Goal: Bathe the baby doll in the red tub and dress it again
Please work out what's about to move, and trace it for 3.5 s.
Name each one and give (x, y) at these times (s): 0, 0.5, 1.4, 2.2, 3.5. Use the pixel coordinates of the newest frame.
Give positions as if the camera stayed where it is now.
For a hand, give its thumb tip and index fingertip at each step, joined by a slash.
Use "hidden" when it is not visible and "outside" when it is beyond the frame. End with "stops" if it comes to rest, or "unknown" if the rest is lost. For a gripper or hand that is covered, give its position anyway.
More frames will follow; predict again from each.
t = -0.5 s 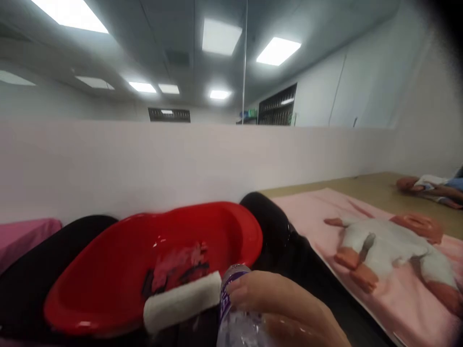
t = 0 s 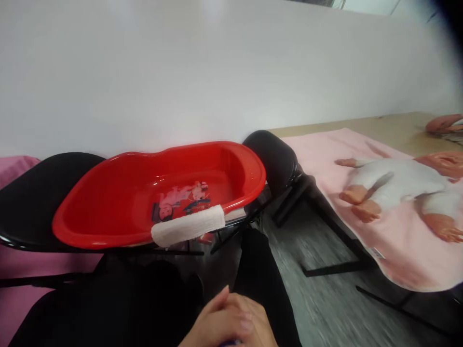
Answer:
clear plastic bottle with purple cap and label: (231, 343) (213, 342) outside outside outside
right hand: (216, 329)/(207, 319) outside/(203, 307) outside/(181, 318) outside (188, 316)/(190, 310)

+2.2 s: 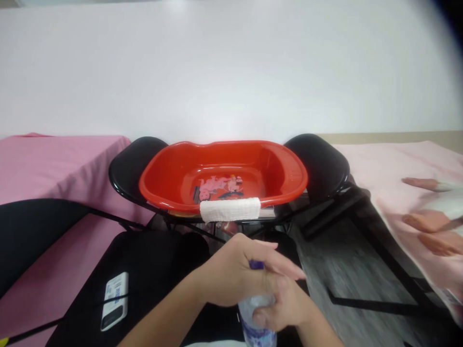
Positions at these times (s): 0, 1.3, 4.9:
clear plastic bottle with purple cap and label: (257, 313) (224, 298) hidden
left hand: (294, 283)/(309, 282) (250, 259)/(256, 247) unknown
right hand: (246, 316)/(242, 293) (226, 274)/(227, 271) (286, 280)/(283, 270)

